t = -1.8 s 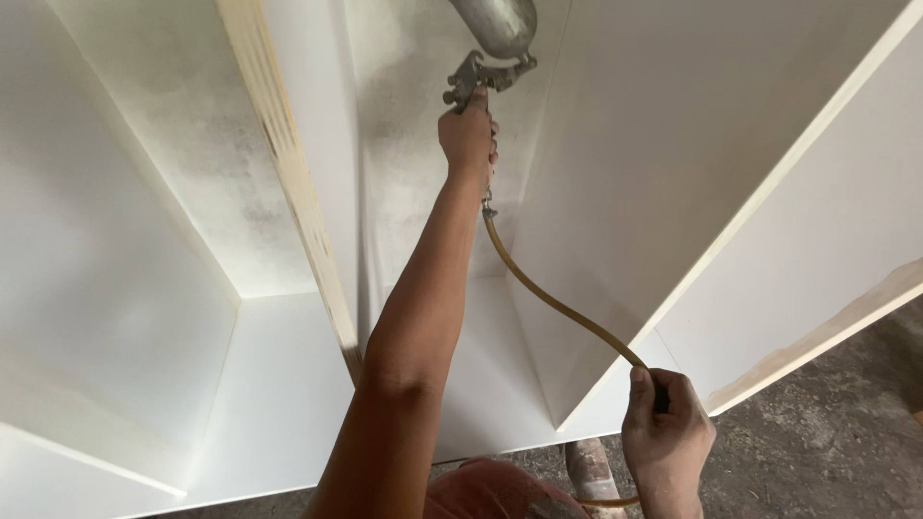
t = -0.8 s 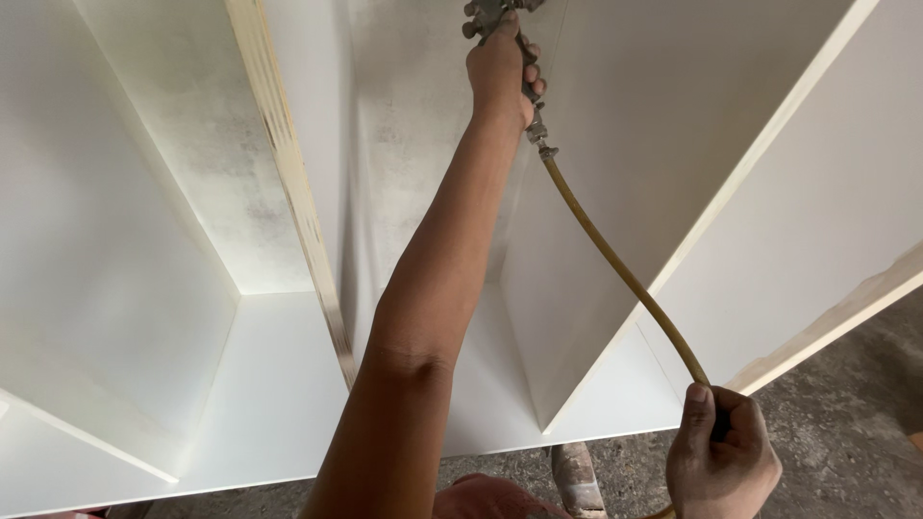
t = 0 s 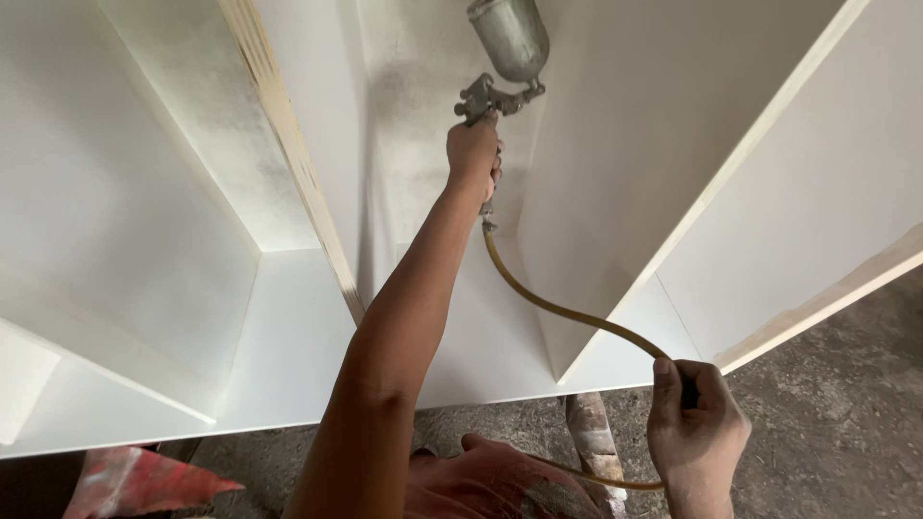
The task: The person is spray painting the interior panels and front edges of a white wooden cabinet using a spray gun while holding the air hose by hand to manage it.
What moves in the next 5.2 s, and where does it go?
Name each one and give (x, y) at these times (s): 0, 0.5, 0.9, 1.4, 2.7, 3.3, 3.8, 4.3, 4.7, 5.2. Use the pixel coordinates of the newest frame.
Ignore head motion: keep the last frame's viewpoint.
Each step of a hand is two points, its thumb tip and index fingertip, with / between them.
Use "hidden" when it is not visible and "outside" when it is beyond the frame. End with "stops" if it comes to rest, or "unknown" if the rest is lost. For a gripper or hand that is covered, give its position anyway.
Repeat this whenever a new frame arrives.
metal spray gun with paint cup: (496, 95) (430, 212) (391, 352) (347, 296) (429, 204) (434, 196) (451, 147) (428, 195) (426, 218) (468, 230)
yellow air hose: (574, 316) (446, 470) outside (375, 517) (466, 409) (482, 416) (460, 386) (471, 377) (474, 380) (477, 395)
left hand: (493, 113)/(494, 133) (421, 297)/(411, 259) (356, 444)/(332, 387) (372, 447)/(332, 397) (407, 435)/(393, 438) (414, 435)/(403, 439) (416, 419)/(400, 428) (440, 398)/(437, 402) (448, 400)/(445, 404) (444, 413)/(438, 418)
right hand: (670, 365)/(671, 381) (496, 401)/(514, 364) (318, 446)/(362, 410) (321, 361)/(326, 361) (429, 221)/(444, 239) (453, 223)/(458, 245) (459, 182)/(450, 201) (429, 214)/(437, 230) (426, 237)/(439, 249) (454, 250)/(472, 260)

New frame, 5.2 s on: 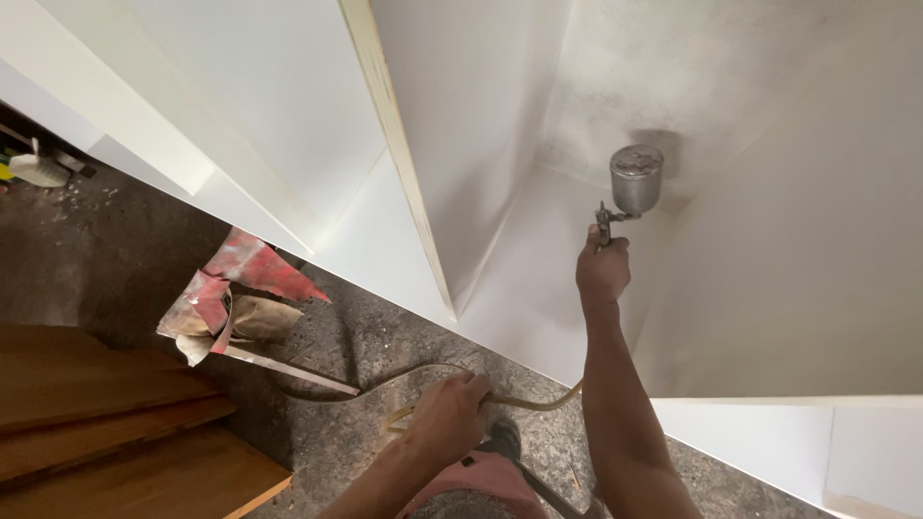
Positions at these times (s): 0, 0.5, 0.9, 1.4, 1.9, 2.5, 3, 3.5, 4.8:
metal spray gun with paint cup: (620, 213) (597, 214) (552, 303) (625, 406) outside outside (778, 349) (688, 362) (774, 340)
yellow air hose: (531, 407) (538, 423) (499, 515) outside outside outside outside outside outside
left hand: (491, 405)/(484, 403) (496, 418)/(484, 416) (443, 446)/(443, 448) (429, 471)/(427, 464) (343, 453)/(345, 456) outside/(369, 513) outside outside outside
right hand: (591, 229)/(606, 247) (589, 233)/(587, 253) (547, 335)/(550, 338) (604, 469)/(611, 455) outside outside (771, 396)/(736, 397) (717, 386)/(705, 406) (819, 405)/(785, 398)

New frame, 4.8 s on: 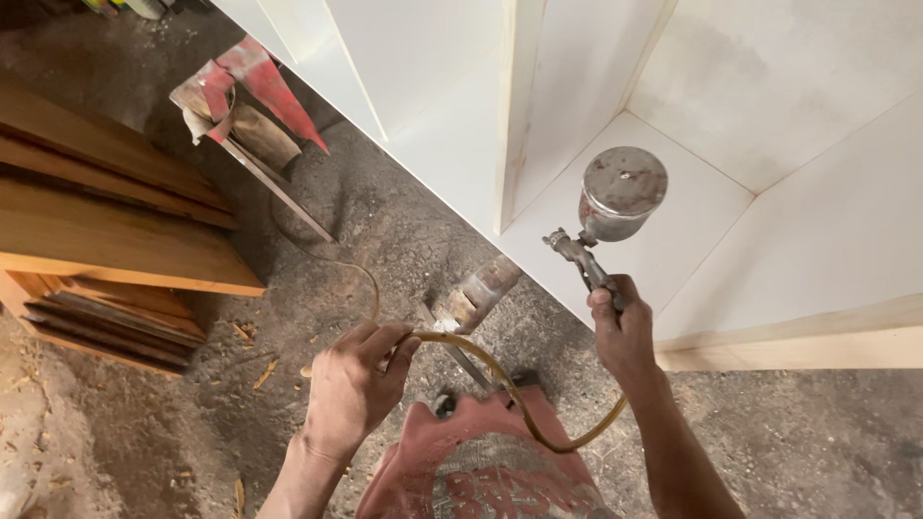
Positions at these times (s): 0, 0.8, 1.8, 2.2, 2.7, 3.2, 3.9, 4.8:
metal spray gun with paint cup: (591, 238) (548, 247) (602, 227) (577, 238) (615, 221) (591, 215) (560, 246) (566, 256)
yellow air hose: (499, 372) (493, 378) (533, 380) (519, 378) (527, 385) (529, 387) (534, 390) (534, 394)
left hand: (415, 343)/(408, 331) (399, 344)/(394, 333) (442, 349)/(434, 335) (435, 357)/(428, 347) (434, 356)/(426, 343) (441, 362)/(433, 349) (462, 375)/(456, 362) (470, 380)/(463, 364)
right hand: (598, 287)/(598, 298) (558, 302)/(557, 288) (609, 287)/(596, 288) (580, 284)/(583, 291) (632, 301)/(614, 281) (605, 276)/(598, 270) (564, 286)/(573, 290) (558, 288)/(570, 294)

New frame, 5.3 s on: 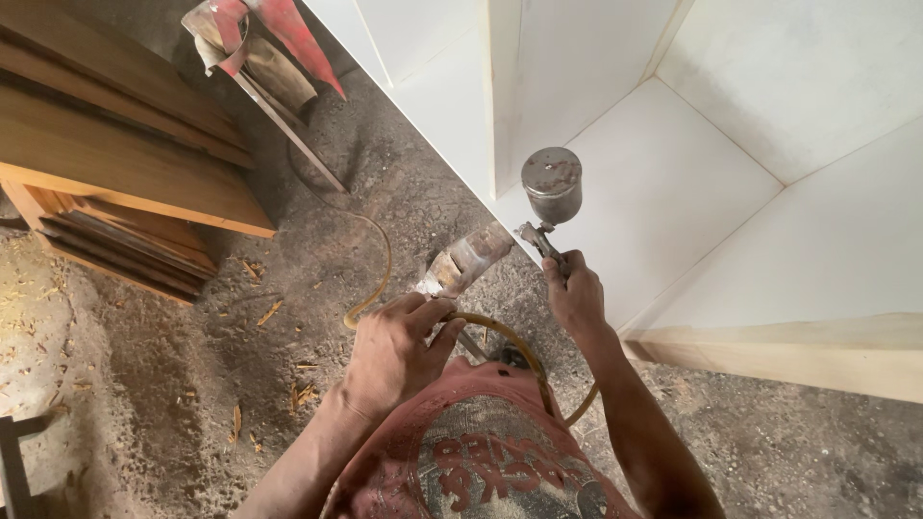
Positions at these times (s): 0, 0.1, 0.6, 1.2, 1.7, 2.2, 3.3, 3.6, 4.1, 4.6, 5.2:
metal spray gun with paint cup: (545, 226) (547, 226) (550, 218) (558, 216) (576, 197) (592, 185) (636, 23) outside outside (632, 100) (632, 111)
yellow air hose: (519, 343) (518, 341) (515, 338) (516, 340) (513, 335) (518, 339) (502, 308) (496, 290) (500, 296) (515, 308) (520, 313)
left hand: (457, 323)/(450, 309) (456, 322)/(450, 308) (450, 315)/(443, 307) (446, 315)/(440, 307) (435, 305)/(428, 292) (434, 304)/(427, 289) (390, 263)/(387, 244) (368, 244)/(363, 221) (389, 248)/(386, 227) (416, 250)/(415, 229) (421, 256)/(421, 238)
right hand: (545, 258)/(558, 266) (548, 260)/(560, 266) (554, 262)/(565, 262) (564, 263)/(570, 265) (589, 265)/(588, 256) (609, 272)/(602, 250) (646, 166)/(642, 156) (715, 80)/(691, 62) (650, 136)/(646, 129) (637, 163)/(627, 191) (644, 180)/(620, 200)

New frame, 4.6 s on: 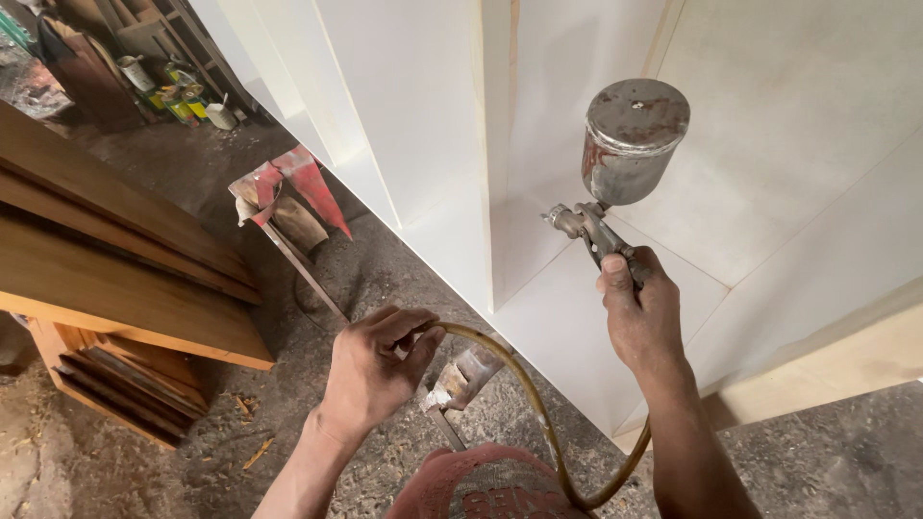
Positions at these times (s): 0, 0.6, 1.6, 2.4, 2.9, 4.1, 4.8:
metal spray gun with paint cup: (598, 209) (601, 216) (574, 267) (565, 281) (553, 297) (610, 238) (590, 246)
yellow air hose: (525, 381) (530, 386) (534, 402) (520, 407) (495, 395) (511, 332) (500, 320)
left hand: (437, 334)/(436, 316) (441, 339)/(441, 323) (455, 361)/(452, 346) (451, 372)/(447, 362) (439, 359)/(437, 353) (455, 326)/(454, 325) (441, 305)/(441, 298)
right hand: (609, 255)/(608, 277) (618, 267)/(604, 285) (581, 299)/(581, 319) (572, 324)/(575, 332) (549, 330)/(555, 338) (598, 252)/(601, 273) (583, 258)/(581, 282)

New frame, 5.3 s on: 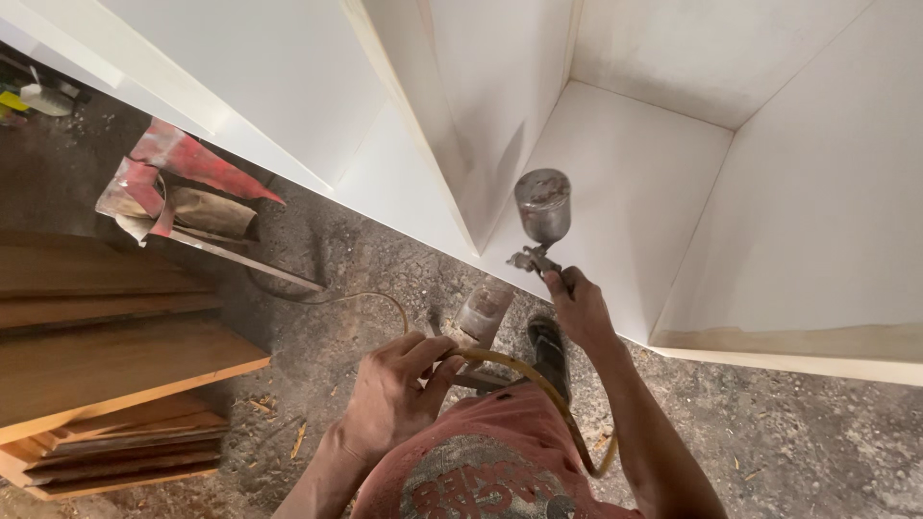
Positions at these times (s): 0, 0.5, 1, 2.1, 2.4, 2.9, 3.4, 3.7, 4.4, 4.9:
metal spray gun with paint cup: (541, 248) (584, 175) (611, 132) (624, 167) (700, 152) (627, 123) (613, 126) (613, 125) (606, 128) (620, 77)
yellow air hose: (531, 373) (529, 347) (523, 320) (521, 332) (521, 322) (514, 312) stops
left hand: (455, 361)/(452, 354) (452, 354)/(450, 342) (451, 339)/(448, 330) (445, 332)/(444, 321) (435, 321)/(434, 315) (437, 325)/(436, 317) (441, 326)/(440, 315) (440, 325)/(437, 314) (448, 327)/(443, 317) (446, 326)/(444, 318)
right hand: (550, 273)/(557, 292) (576, 192)/(582, 216) (598, 152)/(598, 176) (607, 193)/(612, 203) (659, 162)/(678, 192) (617, 137)/(604, 160) (603, 142)/(599, 165) (606, 141)/(596, 165) (594, 144)/(598, 162) (607, 101)/(607, 127)

